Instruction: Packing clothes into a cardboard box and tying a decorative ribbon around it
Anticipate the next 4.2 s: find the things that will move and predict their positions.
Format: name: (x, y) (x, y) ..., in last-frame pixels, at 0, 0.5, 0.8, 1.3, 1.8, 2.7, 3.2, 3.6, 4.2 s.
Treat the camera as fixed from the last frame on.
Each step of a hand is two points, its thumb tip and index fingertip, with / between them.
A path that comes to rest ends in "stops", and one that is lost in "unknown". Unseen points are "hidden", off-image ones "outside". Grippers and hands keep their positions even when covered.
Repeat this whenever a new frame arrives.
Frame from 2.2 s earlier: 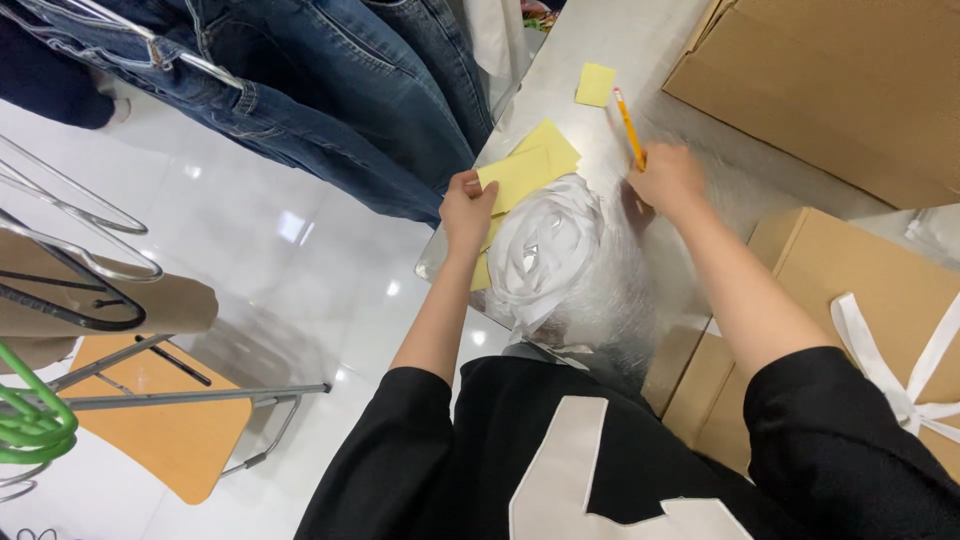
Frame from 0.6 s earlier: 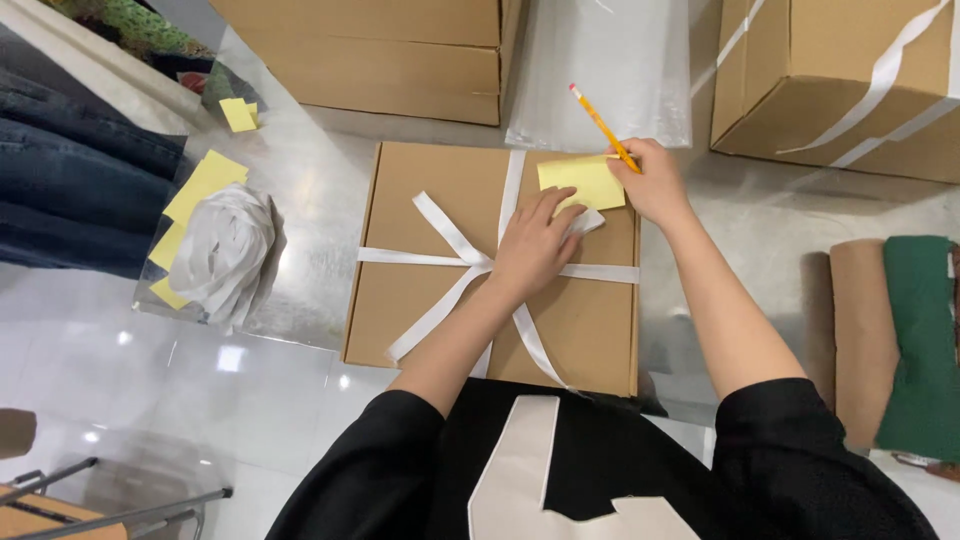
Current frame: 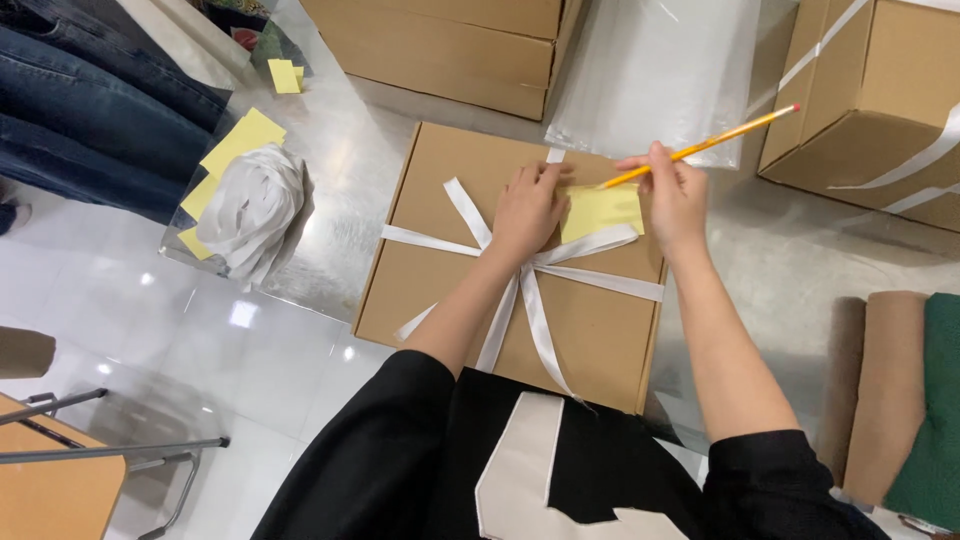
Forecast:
yellow pencil: (698, 147) (656, 167) (648, 172) (645, 158) (652, 160) (637, 153) (640, 155) (653, 150) (653, 149)
right hand: (656, 146)/(620, 163) (582, 156)/(593, 159) (588, 151)/(594, 170) (586, 153)/(590, 171) (597, 152)/(596, 175) (585, 157)/(590, 177) (592, 157)/(597, 175) stops

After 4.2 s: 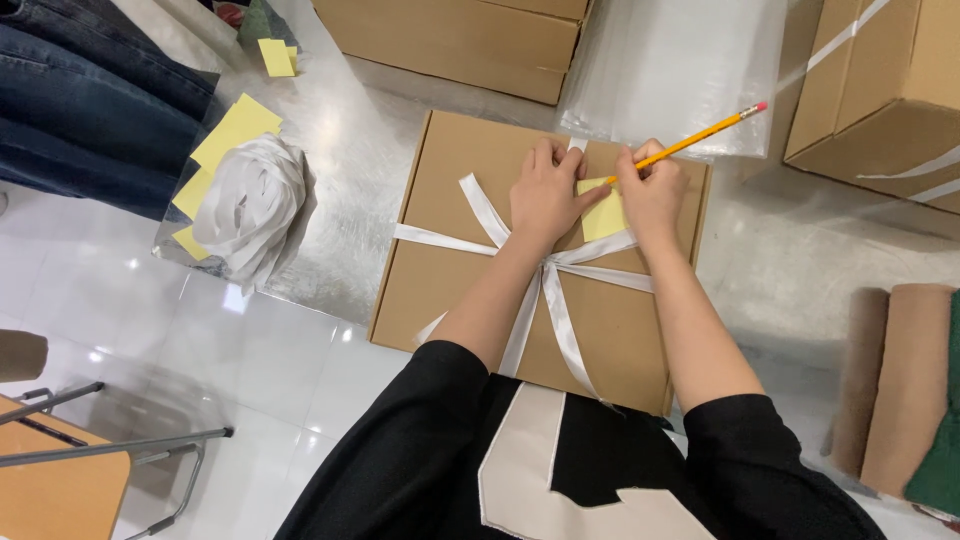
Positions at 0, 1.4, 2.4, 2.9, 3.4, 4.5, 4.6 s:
yellow pencil: (686, 143) (695, 149) (711, 147) (714, 147) (733, 154) stops
right hand: (624, 150)/(628, 169) (640, 150)/(642, 173) (649, 142)/(647, 167) (658, 147)/(656, 171) (672, 143)/(665, 165) (671, 145)/(669, 167) (674, 145)/(671, 171)

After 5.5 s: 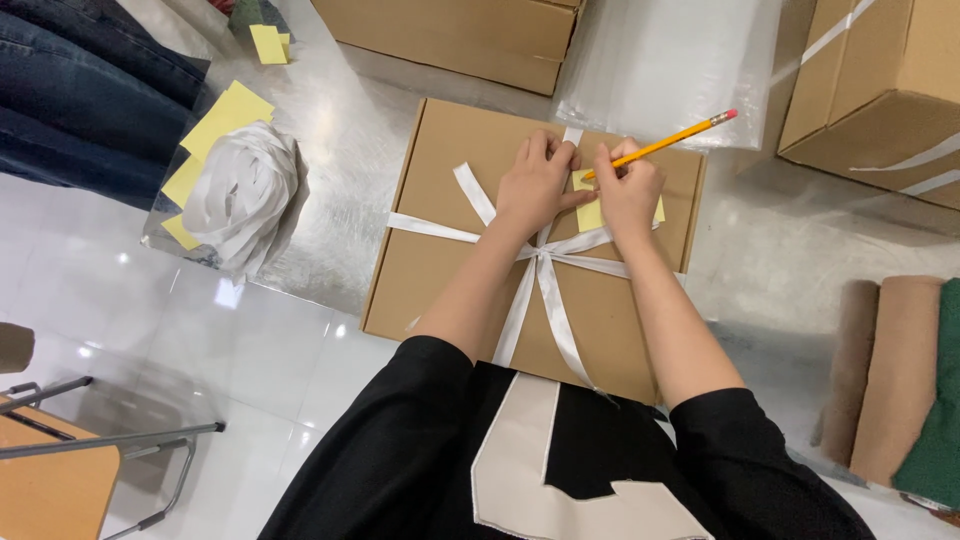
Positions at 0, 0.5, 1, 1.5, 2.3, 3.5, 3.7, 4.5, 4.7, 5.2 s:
yellow pencil: (657, 145) (662, 144) (687, 136) (671, 140) (695, 139) (682, 186) (674, 189) (651, 195) (650, 186) (635, 180)
left hand: (590, 200)/(569, 169) (587, 201)/(570, 169) (587, 202)/(571, 171) (587, 202)/(571, 171) (579, 180)/(571, 171) (550, 205)/(542, 194) (544, 203)/(543, 197) (555, 206)/(544, 203) (555, 205)/(544, 207) (552, 206)/(558, 165)
right hand: (599, 147)/(606, 170) (606, 146)/(609, 168) (626, 138)/(624, 159) (612, 144)/(613, 164) (614, 134)/(617, 149) (666, 161)/(665, 162) (657, 164)/(660, 164) (631, 184)/(639, 175) (634, 173)/(643, 165) (626, 173)/(633, 161)

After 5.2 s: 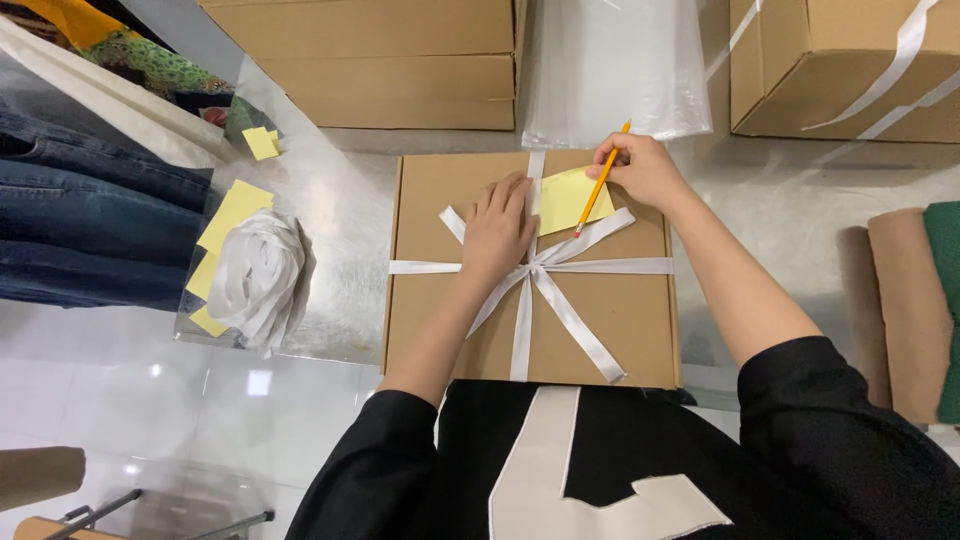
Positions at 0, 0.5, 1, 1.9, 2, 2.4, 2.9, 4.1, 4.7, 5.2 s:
yellow pencil: (602, 180) (594, 165) (560, 234) (559, 226) (565, 223) (547, 230) (589, 214) (465, 206) (334, 159) (342, 126)
left hand: (532, 220)/(528, 183) (535, 223)/(534, 187) (536, 222)/(535, 185) (536, 222)/(534, 183) (536, 222)/(534, 183) (536, 220)/(533, 184) (535, 220)/(534, 182) (447, 180)/(461, 172) (308, 174)/(309, 168) (317, 132)/(313, 127)
right hand: (592, 176)/(595, 164) (579, 161)/(592, 150) (546, 205)/(539, 183) (546, 201)/(549, 172) (555, 198)/(559, 171) (530, 204)/(525, 179) (579, 189)/(582, 161) (457, 200)/(458, 148) (368, 179)/(347, 128) (365, 174)/(362, 157)

